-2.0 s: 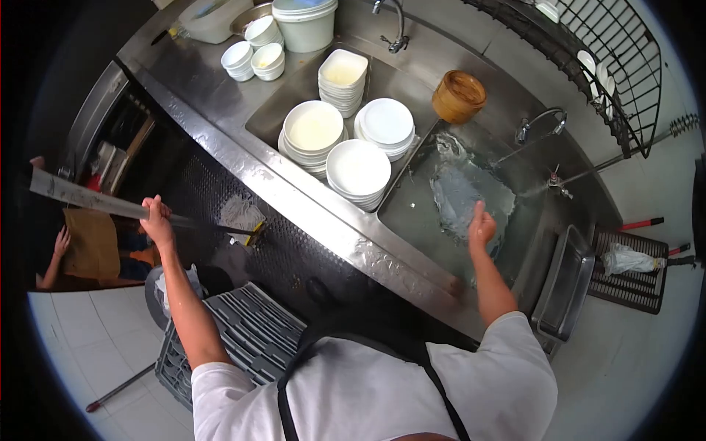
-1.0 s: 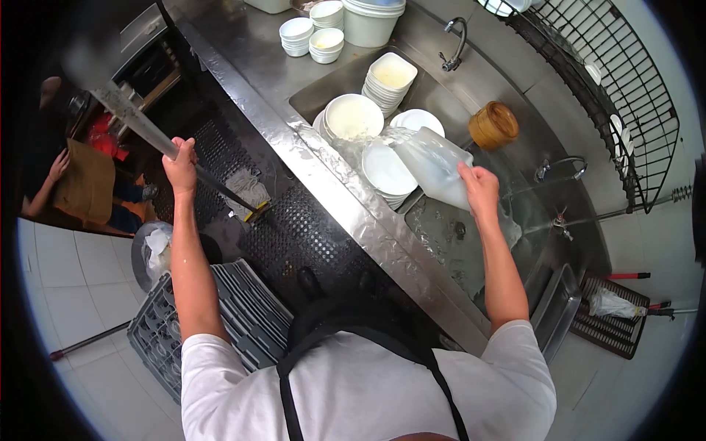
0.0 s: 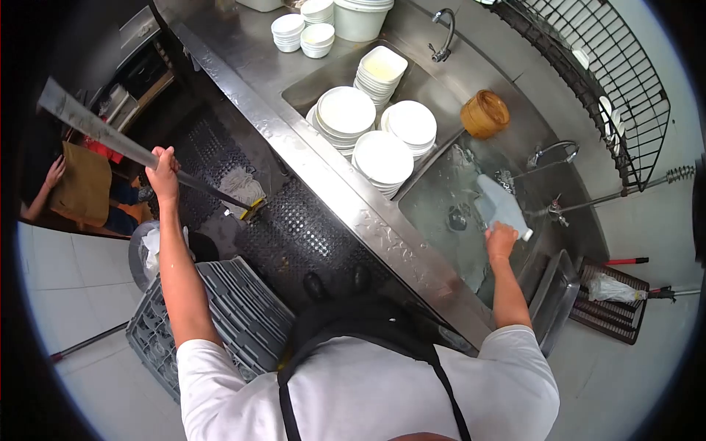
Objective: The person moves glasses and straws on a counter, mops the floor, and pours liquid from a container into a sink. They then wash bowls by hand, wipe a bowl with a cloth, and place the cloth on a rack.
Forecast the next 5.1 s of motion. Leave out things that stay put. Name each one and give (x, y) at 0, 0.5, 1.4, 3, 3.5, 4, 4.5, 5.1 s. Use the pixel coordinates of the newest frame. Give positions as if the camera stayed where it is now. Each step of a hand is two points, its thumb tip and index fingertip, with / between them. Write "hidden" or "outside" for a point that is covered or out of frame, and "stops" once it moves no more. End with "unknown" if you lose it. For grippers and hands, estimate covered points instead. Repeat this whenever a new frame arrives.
string mop with long grey handle and yellow clamp: (188, 179) (202, 186) (183, 150) (110, 147) (214, 263) (244, 270) (227, 254) (201, 235)
translucent cut plastic jug scoop: (500, 206) (474, 215) (215, 178) (287, 140) (484, 184) (464, 198) (465, 219) (358, 160)
left hand: (169, 146)/(166, 160) (186, 158)/(188, 168) (195, 146)/(197, 150) (79, 114)/(86, 121) (223, 237)/(228, 245) (222, 269)/(232, 279) (200, 245)/(212, 255) (180, 218)/(186, 228)
right hand: (488, 230)/(495, 228) (487, 235)/(485, 236) (239, 181)/(241, 185) (340, 144)/(338, 157) (500, 194)/(504, 199) (450, 235)/(459, 229) (485, 231)/(481, 239) (414, 188)/(402, 186)

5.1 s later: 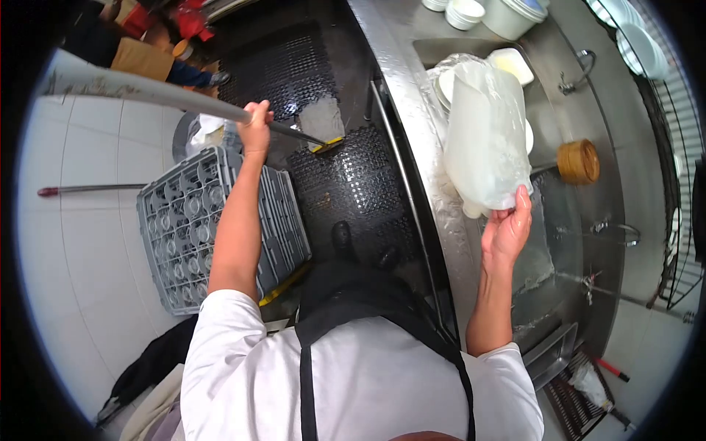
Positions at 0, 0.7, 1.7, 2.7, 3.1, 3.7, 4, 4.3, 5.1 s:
string mop with long grey handle and yellow clamp: (277, 128) (250, 139) (271, 150) (276, 131) (266, 125) (236, 135) (236, 138) stops
translucent cut plastic jug scoop: (487, 135) (345, 163) (558, 243) (528, 219) (404, 94) (340, 138) (342, 137) stops
left hand: (264, 101)/(265, 114) (240, 122)/(239, 137) (259, 133)/(259, 147) (265, 107)/(263, 121) (257, 98)/(256, 110) (224, 120)/(223, 133) (223, 123)/(222, 135) (228, 122)/(228, 135) (229, 123)/(229, 135)
right hand: (524, 188)/(512, 180) (352, 158)/(357, 164) (558, 257)/(556, 266) (534, 266)/(533, 266) (440, 149)/(441, 152) (365, 169)/(363, 165) (367, 168)/(366, 168) stops

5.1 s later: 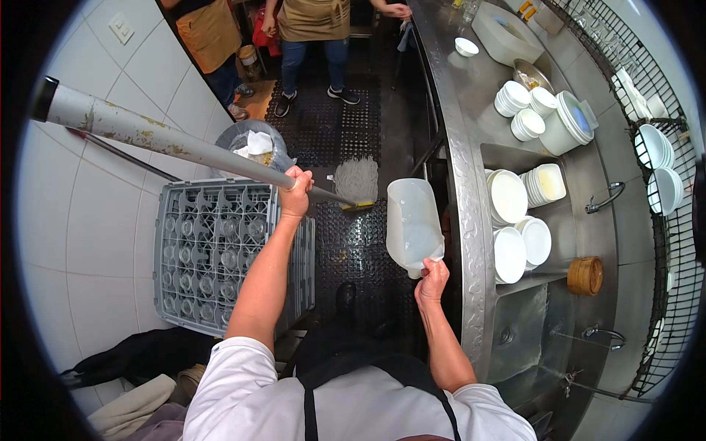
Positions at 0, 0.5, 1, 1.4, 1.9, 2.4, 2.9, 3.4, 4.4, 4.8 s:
string mop with long grey handle and yellow clamp: (317, 192) (317, 190) (320, 189) (317, 186) (320, 183) (318, 184) (328, 193) (337, 196) (352, 201) (351, 185)
translucent cut plastic jug scoop: (414, 226) (413, 224) (412, 222) (409, 220) (400, 214) (394, 225) (418, 192) (558, 339) (522, 342) (541, 276)
left hand: (308, 171)/(304, 183) (309, 169)/(304, 181) (311, 167)/(307, 181) (307, 164)/(303, 177) (311, 161)/(306, 174) (309, 165)/(305, 177) (321, 172)/(317, 183) (328, 172)/(327, 181) (341, 172)/(336, 182) (348, 156)/(344, 165)
right hand: (428, 258)/(427, 259) (426, 256)/(426, 259) (425, 253)/(424, 253) (421, 249)/(420, 250) (410, 233)/(409, 238) (399, 226)/(400, 233) (437, 194)/(433, 201) (554, 355)/(569, 360) (523, 365)/(534, 362) (547, 317)/(563, 302)

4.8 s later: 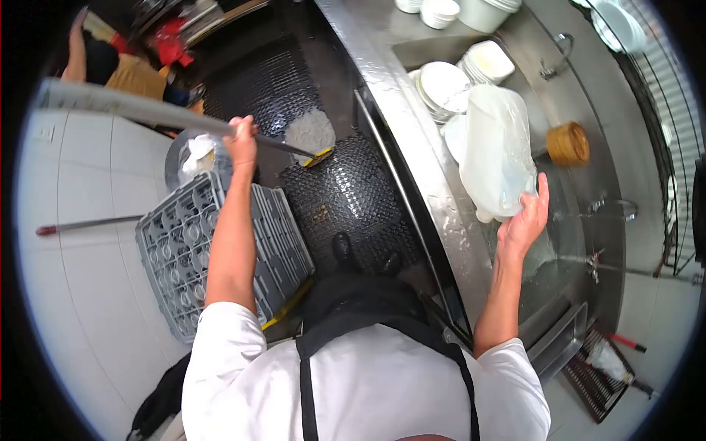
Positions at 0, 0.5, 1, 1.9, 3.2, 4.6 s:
string mop with long grey handle and yellow clamp: (263, 140) (270, 70) (246, 95) (266, 172) (285, 160) (259, 164)
translucent cut plastic jug scoop: (498, 151) (259, 104) (277, 141) (446, 157) (535, 172) (290, 158)
left hand: (248, 116)/(248, 126) (279, 70)/(285, 76) (253, 88)/(257, 98) (252, 158)/(258, 167) (274, 142)/(274, 156) (249, 151)/(249, 163)
right hand: (523, 196)/(539, 174) (357, 121)/(379, 100) (334, 149)/(352, 133) (505, 164)/(529, 143) (540, 209)/(552, 187) (339, 142)/(364, 110)

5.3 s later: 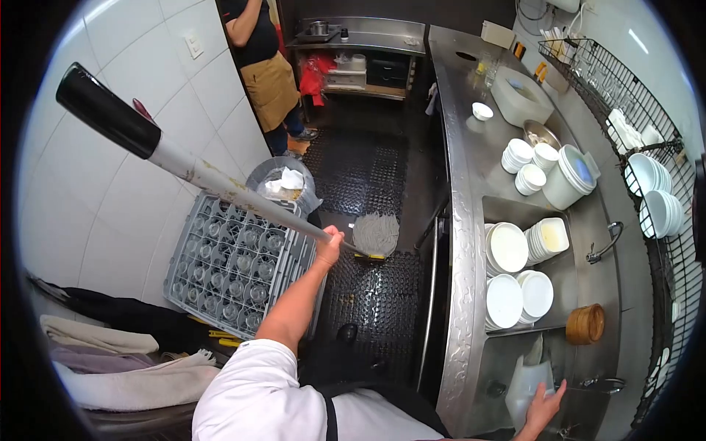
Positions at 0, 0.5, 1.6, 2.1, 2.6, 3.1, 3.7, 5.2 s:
string mop with long grey handle and yellow clamp: (343, 244) (321, 227) (356, 135) (304, 194) (281, 194) (278, 176) (277, 147) (285, 133)
translucent cut plastic jug scoop: (528, 390) (512, 380) (512, 308) (512, 308) hidden hidden hidden hidden
left hand: (342, 232)/(338, 241) (340, 221)/(333, 229) (362, 80)/(356, 96) (256, 155)/(260, 174) (204, 186)/(215, 200) (216, 179)/(224, 191) (239, 148)/(243, 161) (237, 125)/(238, 136)
right hand: (542, 390)/(566, 380) (524, 388)/(536, 386) (343, 143)/(352, 151) (309, 216)/(322, 194) (403, 232)/(411, 238) (402, 190)/(408, 199) (377, 163)/(384, 169) (393, 174)/(398, 178)

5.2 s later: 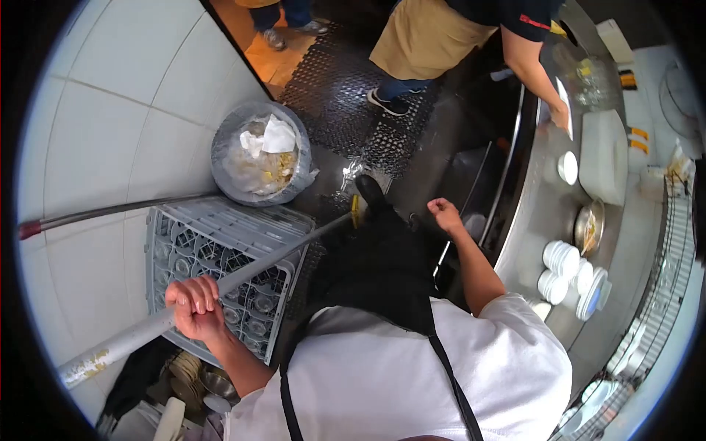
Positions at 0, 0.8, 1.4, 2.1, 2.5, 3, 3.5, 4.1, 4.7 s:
string mop with long grey handle and yellow clamp: (276, 257) (291, 265) (270, 225) (248, 305) (327, 352) (373, 343) (338, 338) (314, 326) (343, 376)
left hand: (178, 297)/(190, 308) (181, 303)/(193, 313) (180, 262)/(189, 274) (180, 306)/(188, 315) (340, 397)/(290, 378) (297, 418)/(283, 405) (292, 390)/(291, 385) (283, 392)/(282, 393) (233, 398)/(232, 392)
right hand: (427, 205)/(430, 207) (427, 219)/(433, 216) (431, 170)/(432, 173) (405, 252)/(410, 246) (310, 334)/(313, 314) (340, 344)/(345, 333) (305, 337)/(316, 321) (286, 331)/(296, 308) (320, 370)/(324, 364)

